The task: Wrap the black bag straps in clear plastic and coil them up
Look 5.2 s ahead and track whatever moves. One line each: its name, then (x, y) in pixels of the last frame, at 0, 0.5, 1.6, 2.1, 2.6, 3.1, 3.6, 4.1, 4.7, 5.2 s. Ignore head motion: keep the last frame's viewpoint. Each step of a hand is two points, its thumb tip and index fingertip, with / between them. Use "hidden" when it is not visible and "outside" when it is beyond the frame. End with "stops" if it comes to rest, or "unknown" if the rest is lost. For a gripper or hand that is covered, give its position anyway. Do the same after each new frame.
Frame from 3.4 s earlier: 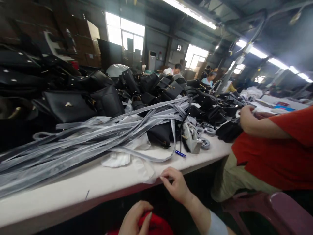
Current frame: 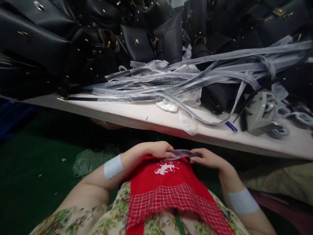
black strap in clear plastic sleeve: (182, 154) (187, 151) (269, 132) (287, 141) (257, 143) (246, 150) (219, 144) (205, 139) (221, 138) (196, 124)
left hand: (173, 158)/(169, 161) (163, 149)/(157, 157) unknown
right hand: (193, 159)/(192, 161) (201, 151)/(205, 159) outside/(298, 139) outside (273, 145)/(272, 154) (248, 146)/(242, 151) (221, 153)/(214, 143) (215, 142)/(202, 138) (224, 135)/(216, 148) unknown

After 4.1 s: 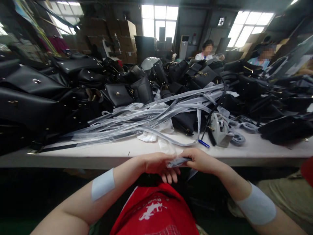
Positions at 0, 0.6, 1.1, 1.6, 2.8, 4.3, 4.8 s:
black strap in clear plastic sleeve: (178, 162) (189, 158) (168, 150) (179, 166) (182, 164) (160, 152) (179, 160)
left hand: (177, 156)/(178, 176) (181, 168)/(181, 177) (171, 150)/(173, 158) (182, 160)/(184, 174) (184, 170)/(178, 174) (144, 124)/(155, 126) (184, 170)/(177, 176)
right hand: (188, 163)/(177, 162) (189, 154)/(189, 168) unknown

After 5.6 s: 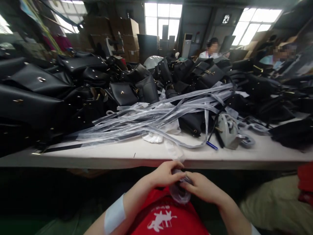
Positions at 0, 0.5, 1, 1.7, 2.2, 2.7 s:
black strap in clear plastic sleeve: (180, 187) (179, 173) (181, 204) (169, 198) (166, 194) (154, 184)
left hand: (186, 173)/(186, 169) (176, 156)/(178, 158) (185, 188)/(187, 194) (171, 181)/(169, 191) (164, 185)/(167, 190) (151, 182)/(155, 184)
right hand: (182, 183)/(181, 182) (183, 169)/(176, 170) (181, 197)/(181, 199) (176, 183)/(176, 179) (155, 163)/(156, 165) (121, 139)/(124, 136)

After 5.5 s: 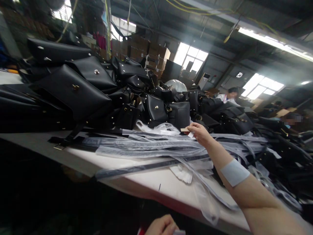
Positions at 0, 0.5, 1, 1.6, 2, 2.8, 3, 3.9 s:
small white label: (190, 134) outside hidden hidden hidden hidden hidden outside
right hand: (185, 126)/(188, 130) outside outside outside outside outside outside outside

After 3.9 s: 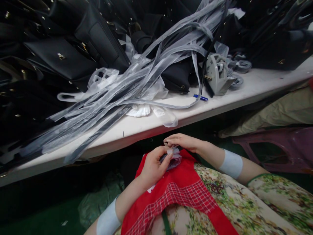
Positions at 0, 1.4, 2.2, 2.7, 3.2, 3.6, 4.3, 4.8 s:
black strap in clear plastic sleeve: (172, 159) (172, 157) (172, 147) (177, 144) (182, 141) (177, 139) (173, 139) (173, 139)
small white label: (170, 151) (172, 147) (172, 142) (177, 142) (182, 141) (179, 137) (174, 139) (173, 139)
left hand: (171, 154)/(173, 155) (172, 150)/(169, 147) (175, 141)/(176, 139) unknown
right hand: (166, 144)/(165, 145) (171, 147)/(169, 148) (190, 134)/(182, 126) (229, 68)/(228, 76) (231, 84)/(230, 89) (188, 133)/(186, 135) (179, 142)/(179, 147) (179, 140)/(179, 143)

